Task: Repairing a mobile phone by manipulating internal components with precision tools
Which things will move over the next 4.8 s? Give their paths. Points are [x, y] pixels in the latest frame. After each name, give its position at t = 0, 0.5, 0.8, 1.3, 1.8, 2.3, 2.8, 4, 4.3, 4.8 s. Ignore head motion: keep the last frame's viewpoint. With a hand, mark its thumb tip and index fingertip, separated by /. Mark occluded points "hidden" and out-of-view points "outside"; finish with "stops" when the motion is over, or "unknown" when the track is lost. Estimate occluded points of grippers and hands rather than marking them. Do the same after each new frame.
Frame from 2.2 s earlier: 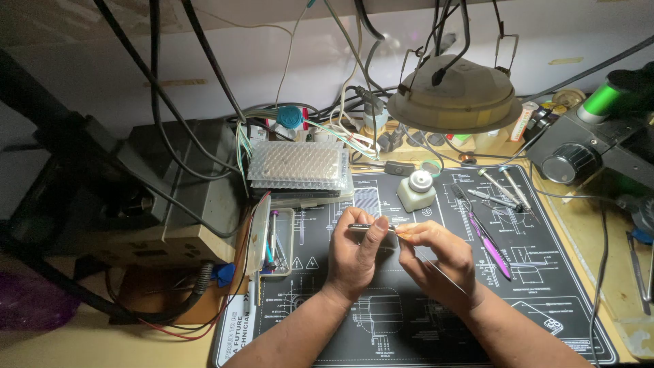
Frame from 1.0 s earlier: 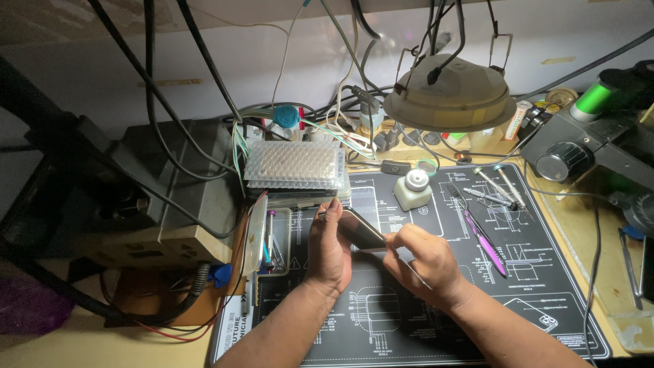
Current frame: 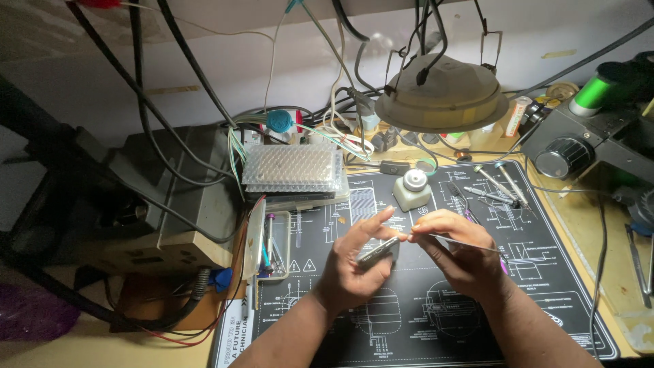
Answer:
smartphone body: [377, 255] [386, 261] [386, 260] [403, 252] [403, 255] [395, 256] [378, 258] [371, 258] stops
white phone screen assembly: [376, 250] [386, 256] [386, 255] [405, 248] [406, 251] [397, 251] [378, 253] [372, 252] stops
flat metal pry tool: [457, 241] [461, 250] [462, 256] [475, 244] [474, 247] [465, 271] [443, 287] [426, 289] [419, 286] [428, 287]
left hand: [389, 255]/[391, 211] [400, 263]/[400, 257] [393, 269]/[386, 246] [406, 258]/[399, 247] [408, 266]/[406, 252] [400, 265]/[397, 249] [389, 263]/[374, 247] [368, 243]/[353, 232] [361, 240]/[349, 228] [359, 241]/[347, 231]
right hand: [418, 240]/[415, 233] [422, 255]/[418, 253] [420, 259]/[418, 256] [431, 250]/[427, 249] [431, 257]/[427, 254] [421, 265]/[422, 257] [397, 270]/[398, 264] [394, 271]/[394, 270] [400, 274]/[398, 277] [410, 279]/[404, 279]

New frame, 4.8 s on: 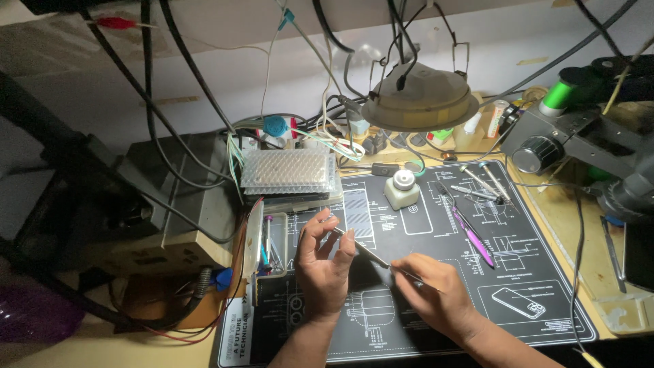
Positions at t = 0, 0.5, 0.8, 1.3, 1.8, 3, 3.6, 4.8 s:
smartphone body: [362, 256] [375, 260] [373, 260] [373, 260] [385, 251] [374, 253] [365, 261] [387, 272]
white phone screen assembly: [364, 250] [378, 251] [377, 250] [378, 250] [387, 245] [378, 248] [365, 259] [387, 270]
flat metal pry tool: [417, 279] [445, 284] [430, 277] [415, 286] [445, 288] [443, 284] [425, 240] [406, 238]
left hand: [350, 236]/[338, 228] [397, 266]/[362, 229] [394, 268]/[360, 230] [395, 268]/[358, 227] [389, 258]/[397, 248] [395, 270]/[383, 239] [358, 218]/[362, 226] [389, 296]/[377, 256]
right hand: [399, 273]/[394, 272] [419, 270]/[414, 268] [408, 268]/[402, 263] [404, 270]/[403, 266] [405, 265]/[407, 260] [417, 282]/[417, 284] [440, 255]/[439, 243] [421, 261]/[414, 264]

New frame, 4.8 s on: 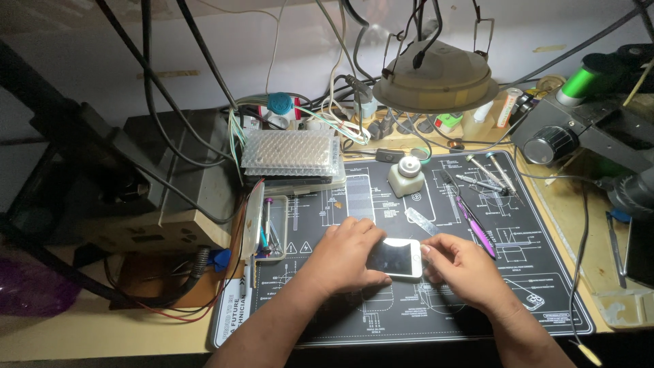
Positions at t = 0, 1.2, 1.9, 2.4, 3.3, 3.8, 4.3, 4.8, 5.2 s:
white phone screen assembly: [388, 258] [385, 260] [382, 254] [389, 240] [388, 233] [389, 231] [379, 223] stops
left hand: [389, 284]/[379, 244] [364, 283]/[375, 236] [344, 259]/[372, 236] [351, 239]/[367, 221] [349, 232]/[363, 220] [353, 231]/[362, 218] [348, 237]/[354, 220] stops
right hand: [424, 250]/[417, 253] [405, 285]/[405, 255] [411, 268]/[403, 250] [418, 255]/[411, 223] [424, 250]/[420, 216] [405, 291]/[426, 281] [420, 250]/[411, 246] [420, 231]/[404, 239] [419, 227]/[404, 237]

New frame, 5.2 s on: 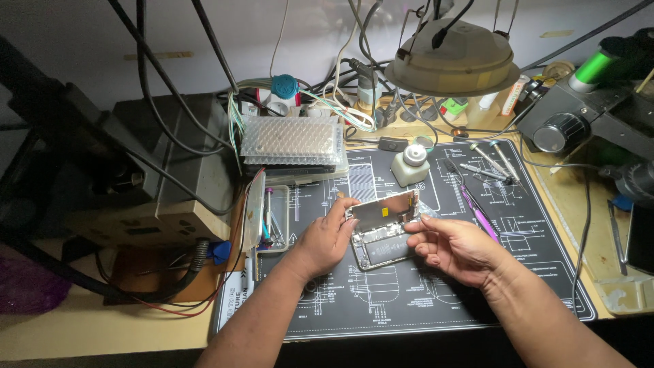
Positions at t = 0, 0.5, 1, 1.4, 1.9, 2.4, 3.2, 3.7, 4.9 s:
right hand: [424, 217]/[408, 227] [426, 218]/[410, 228] [411, 237]/[406, 234] [407, 231]/[415, 235] [413, 242]/[410, 238] [410, 237]/[404, 234] [405, 231]/[403, 227] [422, 222]/[412, 227] [418, 241]/[415, 247]

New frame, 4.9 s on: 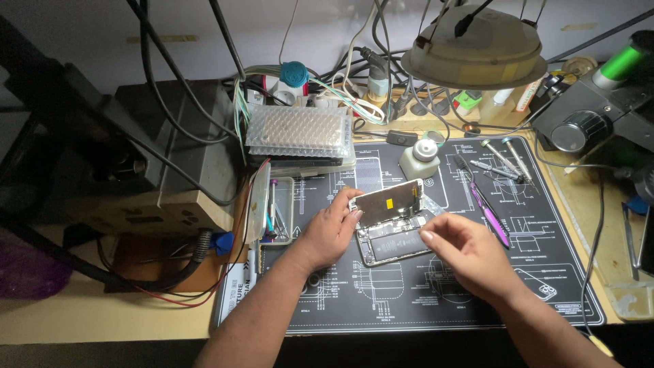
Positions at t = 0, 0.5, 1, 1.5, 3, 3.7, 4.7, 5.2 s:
smartphone body: [395, 244] [400, 237] [396, 241] [397, 242] [398, 242] [371, 248] [376, 237] [395, 232]

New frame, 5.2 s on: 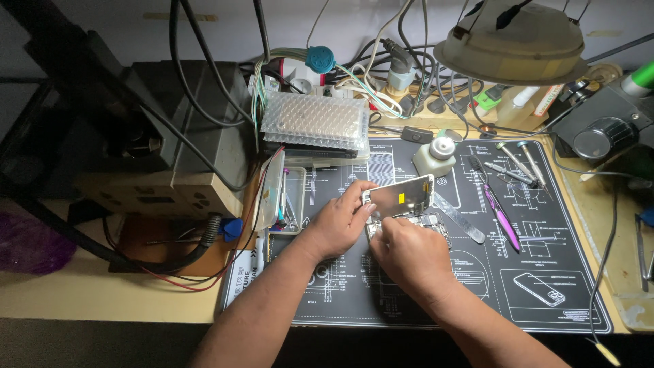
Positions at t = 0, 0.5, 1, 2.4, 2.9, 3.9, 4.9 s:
smartphone body: [407, 230] [410, 239] [408, 245] [475, 218] stops
white phone screen assembly: [400, 197] [383, 186] [374, 194] [393, 223] [390, 209] [378, 205] [381, 206]
left hand: [369, 207]/[377, 188] [347, 185]/[359, 173] [340, 181]/[348, 164] [398, 214]/[393, 175] [401, 190]/[399, 176] [388, 180]/[388, 168] [390, 179]/[392, 170]
right hand: [381, 236]/[395, 242] [421, 254]/[418, 217] [417, 265]/[421, 217] [522, 177]/[519, 172] [524, 181]/[522, 171] [532, 170]/[532, 161] [517, 173]/[523, 168]

